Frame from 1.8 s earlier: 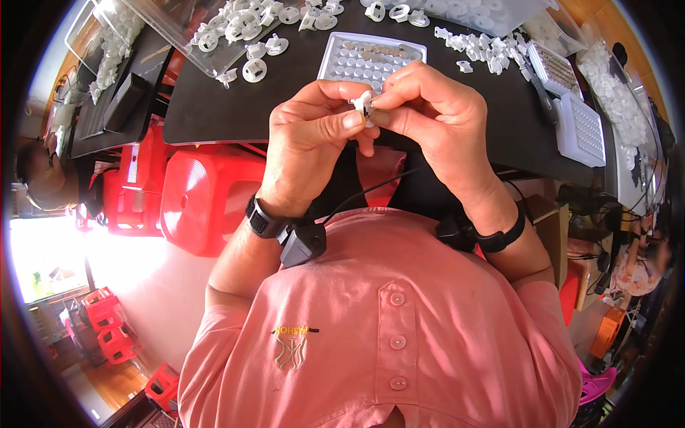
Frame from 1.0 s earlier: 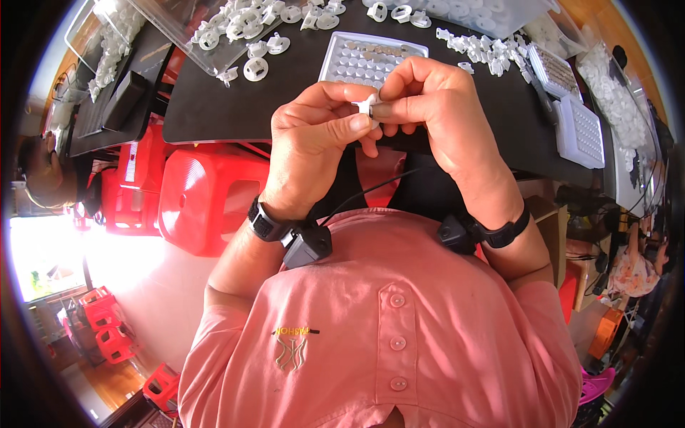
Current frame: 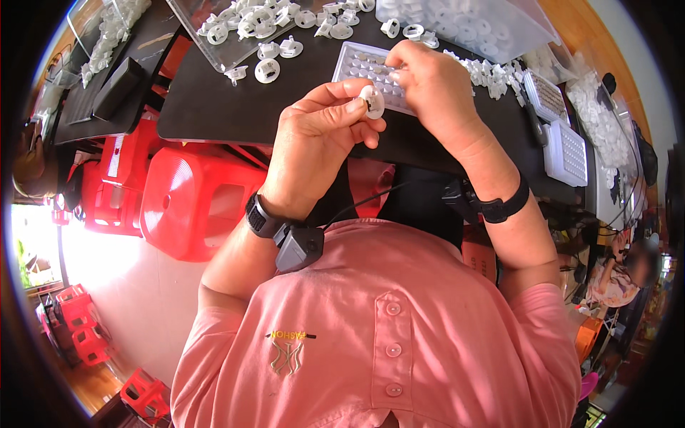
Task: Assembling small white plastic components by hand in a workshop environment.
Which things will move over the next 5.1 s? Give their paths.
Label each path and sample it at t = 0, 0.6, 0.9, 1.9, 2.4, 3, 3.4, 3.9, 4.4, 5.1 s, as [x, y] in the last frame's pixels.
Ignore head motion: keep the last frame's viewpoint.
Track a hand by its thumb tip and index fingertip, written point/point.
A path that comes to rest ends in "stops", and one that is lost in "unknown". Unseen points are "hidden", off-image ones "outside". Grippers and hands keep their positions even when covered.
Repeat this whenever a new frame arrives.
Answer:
round white plastic housing: [371, 102] [373, 101] [371, 99] [365, 100] [386, 108] [413, 116] [413, 117] [413, 116] [416, 118] [420, 124]
silver button battery: hidden hidden [377, 89] [369, 97] [390, 107] hidden hidden hidden hidden hidden
left hand: [355, 97]/[370, 88] [353, 97]/[370, 87] [351, 95]/[367, 90] [346, 94]/[360, 91] [371, 104]/[384, 95] [413, 131]/[415, 99] [420, 133]/[416, 100] [423, 128]/[420, 98] [427, 135]/[422, 100] [424, 137]/[416, 112]
right hand: [403, 72]/[397, 68] [403, 72]/[401, 69] [389, 90]/[392, 88] [374, 97]/[380, 99] [396, 102]/[403, 104] [422, 123]/[431, 123] [423, 119]/[430, 120] [425, 121]/[432, 120] [427, 119]/[434, 119] [431, 133]/[434, 129]

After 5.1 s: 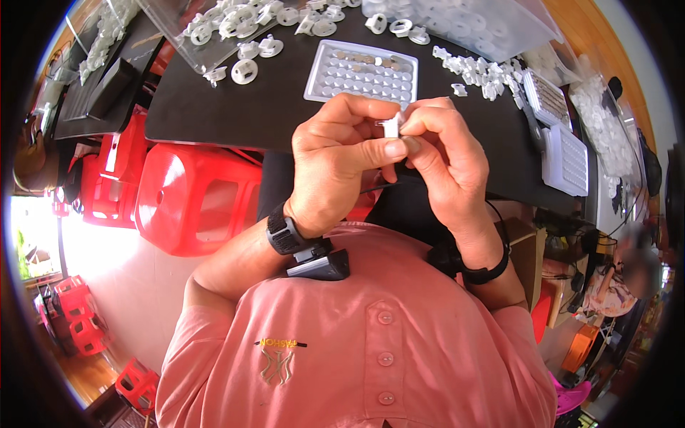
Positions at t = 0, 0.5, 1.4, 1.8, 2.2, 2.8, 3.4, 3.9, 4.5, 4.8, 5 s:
round white plastic housing: [393, 126] [386, 128] [367, 112] [373, 114] [373, 116] [372, 117] [375, 119] [379, 114] hidden hidden hidden
small white plastic cover: [459, 90] [453, 93] [457, 176] [397, 108] [374, 109] [374, 115] [378, 117] [382, 112] hidden hidden hidden
left hand: [397, 141]/[390, 114] [382, 140]/[380, 113] [336, 106]/[367, 91] [346, 116]/[372, 96] [348, 109]/[372, 96] [349, 113]/[370, 101] [353, 112]/[374, 103] [354, 112]/[371, 100] [314, 107]/[344, 80] [248, 90]/[267, 72] [274, 91]/[292, 76]
right hand: [404, 136]/[408, 132] [469, 108]/[461, 101] [449, 185]/[460, 176] [411, 107]/[418, 107] [381, 108]/[388, 116] [382, 110]/[397, 117] [385, 102]/[385, 103] [379, 118]/[383, 104] outside [398, 9]/[387, 2] [375, 35]/[370, 26]

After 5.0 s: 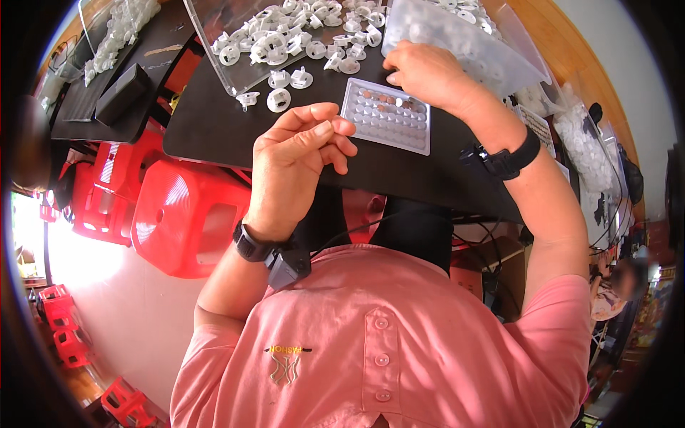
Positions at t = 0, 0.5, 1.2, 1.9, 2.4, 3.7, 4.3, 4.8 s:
round white plastic housing: [394, 76] [391, 111] [394, 140] [395, 153] [378, 140] [393, 130] [396, 140] [400, 153]
white button battery tray: [386, 116] [386, 116] [386, 116] [386, 116] [388, 122] [404, 130] stops
left hand: [319, 123]/[334, 110] [350, 116]/[377, 119] [373, 134]/[393, 121] [371, 149]/[390, 145] [354, 133]/[379, 132] [373, 126]/[386, 122] [376, 135]/[391, 130] [379, 147]/[392, 137]
right hand: [394, 76]/[389, 65] [411, 153]/[402, 126] [438, 161]/[450, 139] [398, 173]/[411, 141] [425, 159]/[425, 154] [363, 195]/[366, 190] [365, 215]/[370, 210] [418, 169]/[424, 168]

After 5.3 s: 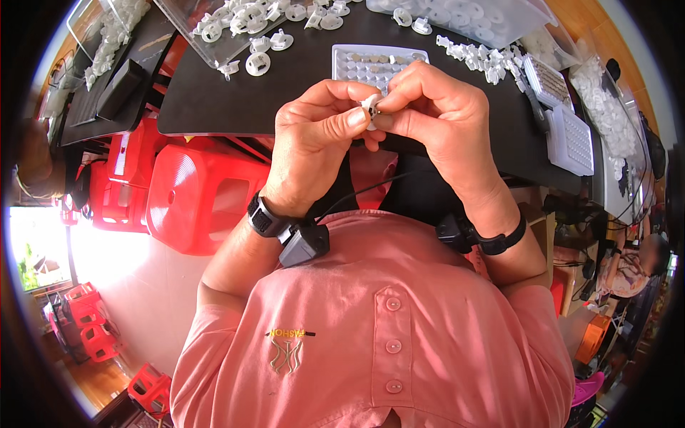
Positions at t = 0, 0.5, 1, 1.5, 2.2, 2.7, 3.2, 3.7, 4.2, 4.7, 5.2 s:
round white plastic housing: [371, 111] [369, 111] [364, 110] [363, 108] [359, 103] [356, 95] [366, 77] [379, 86] [382, 101] stops
silver button battery: [376, 111] [373, 111] [371, 110] [368, 108] [362, 127] [358, 142] [329, 169] hidden hidden hidden hidden
left hand: [360, 110]/[371, 94] [356, 104]/[371, 96] [345, 100]/[364, 97] [340, 100]/[363, 96] [334, 95]/[356, 90] [331, 87]/[349, 76] [339, 72]/[363, 67] [354, 79]/[374, 73] [362, 91]/[383, 88] [364, 96]/[385, 93] [365, 95]/[385, 94]
right hand: [382, 112]/[392, 111] [380, 115]/[387, 116] [374, 113]/[383, 113] [375, 107]/[384, 106] [374, 117]/[375, 112] [372, 141]/[378, 142] [341, 173]/[344, 166] [359, 168]/[358, 154] [397, 104]/[398, 96] [400, 109]/[397, 101] [402, 108]/[401, 105]

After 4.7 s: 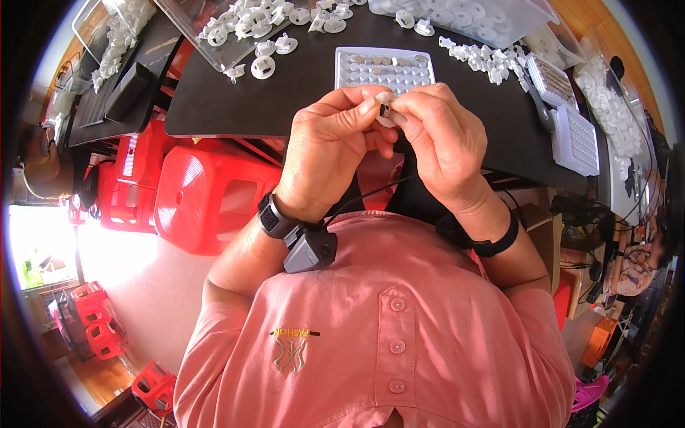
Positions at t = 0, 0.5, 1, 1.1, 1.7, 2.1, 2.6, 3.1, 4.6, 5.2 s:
round white plastic housing: [385, 108] [385, 107] [387, 115] [386, 113] [345, 87] [354, 95] [356, 98] [354, 58] [377, 98] [371, 96]
silver button battery: hidden hidden hidden hidden hidden hidden hidden [323, 151] [381, 99] [380, 98]
left hand: [366, 98]/[387, 95] [367, 97]/[387, 96] [371, 102]/[389, 100] [368, 102]/[388, 99] [317, 78]/[343, 75] [329, 85]/[354, 82] [332, 89]/[354, 85] [330, 57]/[350, 48] [358, 90]/[379, 85] [350, 89]/[374, 87]
right hand: [402, 110]/[399, 103] [404, 109]/[403, 106] [394, 111]/[402, 110] [392, 106]/[402, 109] [400, 81]/[394, 71] [394, 67]/[392, 63] [396, 63]/[400, 62] [333, 146]/[335, 142] [390, 97]/[395, 96] [383, 87]/[387, 88]

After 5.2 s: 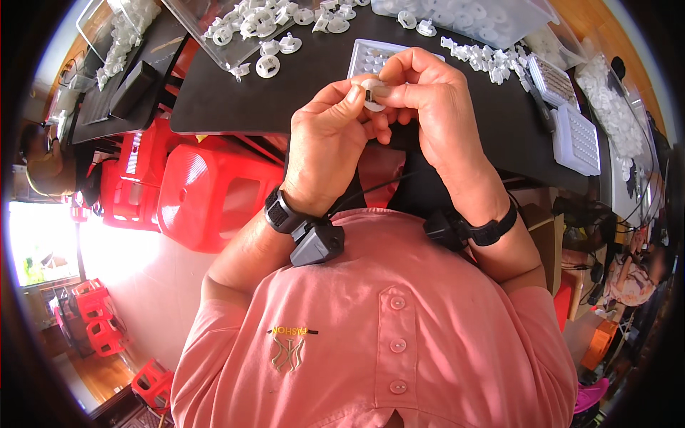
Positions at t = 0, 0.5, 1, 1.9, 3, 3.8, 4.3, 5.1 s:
round white plastic housing: [374, 95] [377, 96] [380, 101] [379, 94] [437, 91] [411, 90] [410, 96] [403, 94]
left hand: [353, 88]/[377, 86] [356, 95]/[378, 88] [369, 108]/[377, 86] [378, 104]/[385, 85] [434, 92]/[438, 78] [403, 90]/[411, 72] [403, 98]/[411, 79] [393, 92]/[402, 75]
right hand: [385, 86]/[389, 87] [392, 89]/[393, 90] [403, 98]/[398, 94] [394, 109]/[396, 99] [465, 69]/[448, 49] [480, 85]/[459, 61] [491, 101]/[482, 88] [486, 110]/[492, 105]

